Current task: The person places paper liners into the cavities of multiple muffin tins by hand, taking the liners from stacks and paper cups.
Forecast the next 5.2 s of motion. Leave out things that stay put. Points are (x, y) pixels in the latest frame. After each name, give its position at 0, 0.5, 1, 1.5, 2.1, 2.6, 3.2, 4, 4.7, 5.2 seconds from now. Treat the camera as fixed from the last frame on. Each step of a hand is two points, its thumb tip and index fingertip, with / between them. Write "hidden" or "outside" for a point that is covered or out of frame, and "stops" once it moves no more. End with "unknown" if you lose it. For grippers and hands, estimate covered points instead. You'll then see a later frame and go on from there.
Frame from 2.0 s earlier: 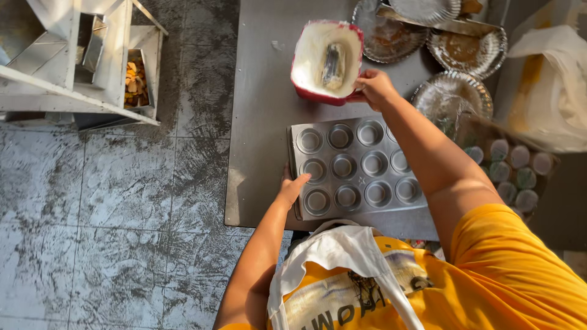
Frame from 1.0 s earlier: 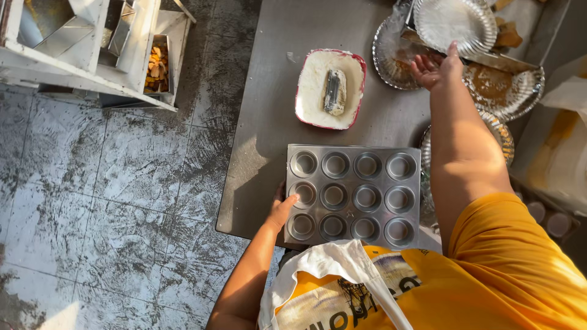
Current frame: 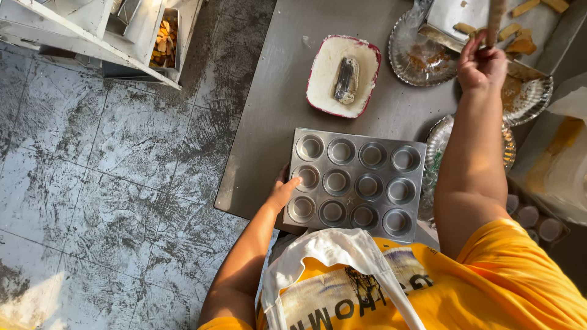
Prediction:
empty fluted foil plate: (496, 18) (340, 61) (238, 124) (235, 123) (345, 78) (509, 3) (520, 9) stops
left hand: (298, 179)/(292, 163) (306, 176)/(294, 159) (216, 166)/(216, 161) (212, 165)/(209, 156) (303, 111)/(304, 102) (284, 159)/(280, 150) (301, 175)/(294, 163) (306, 167)/(299, 152) (302, 158)/(295, 149) (252, 157)/(251, 160)
right hand: (484, 50)/(486, 44) (375, 102)/(374, 108) (281, 144)/(277, 148) (282, 136)/(277, 131) (387, 107)/(381, 104) (502, 32)/(487, 32) (377, 80)/(374, 76) (409, 132)/(409, 127) (423, 174)/(422, 169) (420, 155)/(418, 150)

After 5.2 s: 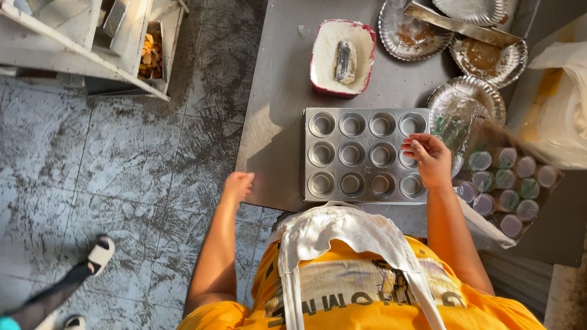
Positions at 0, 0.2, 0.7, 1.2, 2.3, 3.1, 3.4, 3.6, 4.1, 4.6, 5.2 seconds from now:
left hand: (251, 174)/(250, 177) (306, 175)/(296, 168) (308, 161)/(290, 160) (344, 130)/(334, 117) (474, 185)/(478, 171) (511, 185)/(505, 161) (504, 164)/(495, 140) (494, 151)/(476, 129) (510, 196)/(494, 194) (537, 271)/(512, 258) (528, 272)/(522, 254)
right hand: (415, 142)/(412, 138) (423, 140)/(421, 136) (471, 191)/(468, 185) (496, 267)/(496, 261) (512, 264)/(507, 260) (517, 268)/(507, 258) (502, 299)/(491, 289) (489, 312)/(478, 302) (483, 317)/(474, 307) (508, 273)/(541, 280) (513, 271)/(543, 275)

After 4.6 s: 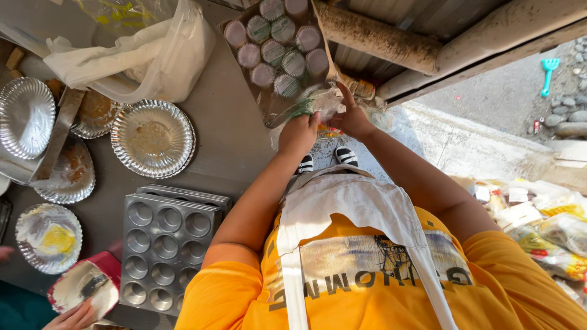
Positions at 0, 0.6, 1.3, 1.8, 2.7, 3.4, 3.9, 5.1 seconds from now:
plastic-wrapped box of liner stacks: (278, 55) (278, 55) (278, 55) (278, 55) (278, 55) (278, 55) (278, 55) (277, 70)
white paper liner: hidden hidden hidden hidden (298, 113) (351, 129) (332, 147) (323, 132)
left hand: (318, 114)/(309, 124) (309, 139)/(297, 131) (279, 116)/(277, 118) (292, 108)/(284, 91) (305, 139)/(303, 134) (300, 151)/(298, 144) (297, 112)/(289, 105) (296, 138)/(298, 124)
right hand: (327, 124)/(341, 84) (314, 140)/(325, 104) (313, 109)/(315, 105) (316, 104)/(316, 100) (334, 105)/(338, 90) (349, 123)/(349, 109) (331, 141)/(323, 118) (319, 127)/(316, 104)

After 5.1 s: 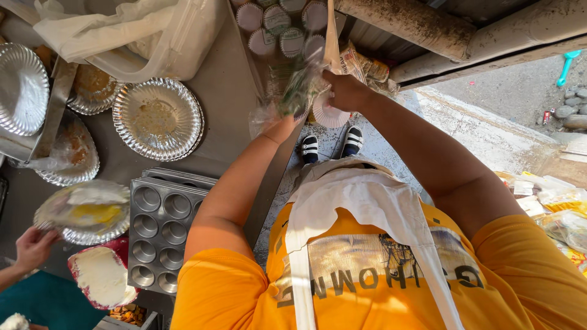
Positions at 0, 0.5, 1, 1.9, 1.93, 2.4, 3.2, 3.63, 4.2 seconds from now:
plastic-wrapped box of liner stacks: (284, 41) (267, 40) (260, 36) (269, 28) (269, 28) (267, 33) outside stops
foil plate with yellow grease: (84, 212) (84, 212) (84, 212) (84, 212) (84, 212) (84, 212) (84, 212) (84, 212) (92, 184)
brown cardboard sleeve of liners: hidden (294, 121) (247, 88) (218, 86) (218, 87) (216, 97) (183, 192) (137, 276) (149, 292)
white paper liner: (331, 111) (331, 114) (340, 134) (288, 91) (288, 91) (311, 82) (271, 141) (192, 163) (132, 189)
left hand: (300, 115)/(301, 100) (306, 129)/(292, 114) (253, 86)/(253, 66) (218, 80)/(227, 71) (218, 82)/(226, 72) (215, 92)/(226, 83) (189, 181)/(194, 167) (152, 262)/(152, 248) (162, 289)/(167, 274)
right hand: (327, 105)/(324, 78) (324, 109)/(332, 92) (335, 125)/(320, 115) (284, 85)/(281, 79) (285, 84)/(282, 79) (296, 74)/(293, 69) (265, 135)/(261, 132) (181, 160)/(180, 159) (127, 195)/(127, 184)

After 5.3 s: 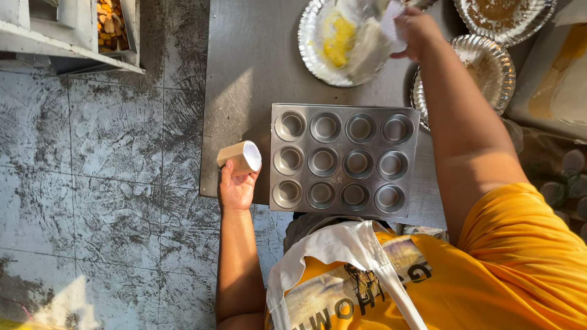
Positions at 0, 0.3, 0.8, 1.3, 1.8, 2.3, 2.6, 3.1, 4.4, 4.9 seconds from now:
foil plate with yellow grease: (345, 40) (292, 84) stops
brown cardboard sleeve of liners: (239, 159) (242, 157) (306, 148) (413, 204) (449, 190) (460, 200) stops
white paper liner: (393, 22) (340, 49) (359, 156) (360, 170) (340, 162) (353, 167) (359, 172) (400, 201) (434, 209) (391, 197)
white paper liner: hidden hidden hidden hidden hidden hidden hidden (289, 59) (316, 147) (322, 155)
left hand: (227, 162)/(234, 150) (233, 159)/(238, 146) (297, 141)/(305, 133) (410, 207)/(413, 183) (344, 194)/(348, 188) (356, 202)/(351, 195) (357, 204)/(349, 197) (292, 68)/(292, 65) (318, 163)/(320, 150) (369, 239)/(378, 215)
right hand: (396, 19)/(394, 16) (338, 41)/(337, 39) (372, 158)/(372, 149) (422, 218)/(434, 184) (431, 199)/(446, 178) (380, 202)/(365, 178) (372, 183)/(360, 165) (416, 208)/(406, 193) (452, 226)/(438, 207) (413, 213)/(398, 195)

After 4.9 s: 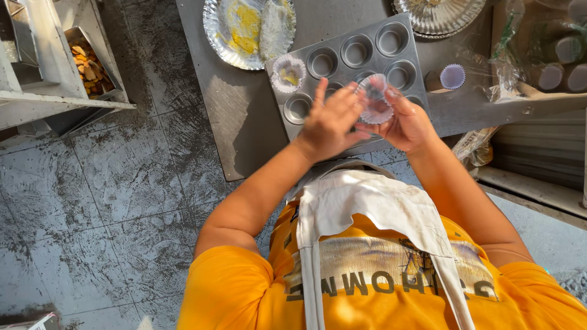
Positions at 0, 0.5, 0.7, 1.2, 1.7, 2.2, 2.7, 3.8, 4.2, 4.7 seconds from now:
stack of metal muffin tins: (349, 84) (349, 84) (349, 84) (349, 84) (349, 84) (349, 84) (349, 84) (369, 74) (393, 69) (389, 68)
foil plate with yellow grease: (249, 25) (249, 25) (249, 25) (249, 25) (249, 25) (249, 25) (249, 25) (249, 25) (249, 25) (221, 10)
brown cardboard sleeve of liners: (447, 78) (447, 78) (447, 78) (447, 78) (447, 78) (447, 78) (447, 78) (454, 101) (494, 103) (493, 102)
white paper liner: (374, 99) outside (234, 1) (241, 28) (299, 27) (316, 45) (337, 42) (379, 16) stops
left hand: (359, 137)/(359, 108) (226, 24)/(223, 14) (238, 26)/(241, 18) (246, 50)/(250, 49) (304, 56)/(308, 53) (329, 83)/(319, 65) (348, 83)/(337, 53) (310, 87)/(297, 74) (335, 78)/(311, 60) (229, 63)/(211, 64)
right hand: (392, 91)/(374, 83) (410, 84)/(386, 82) (430, 94)/(405, 90) (433, 87)/(408, 84) (439, 78)/(412, 73) (465, 89)/(436, 83) (469, 74)/(462, 68) (445, 107)/(463, 88) (485, 103)/(509, 90) (489, 107)/(514, 89)

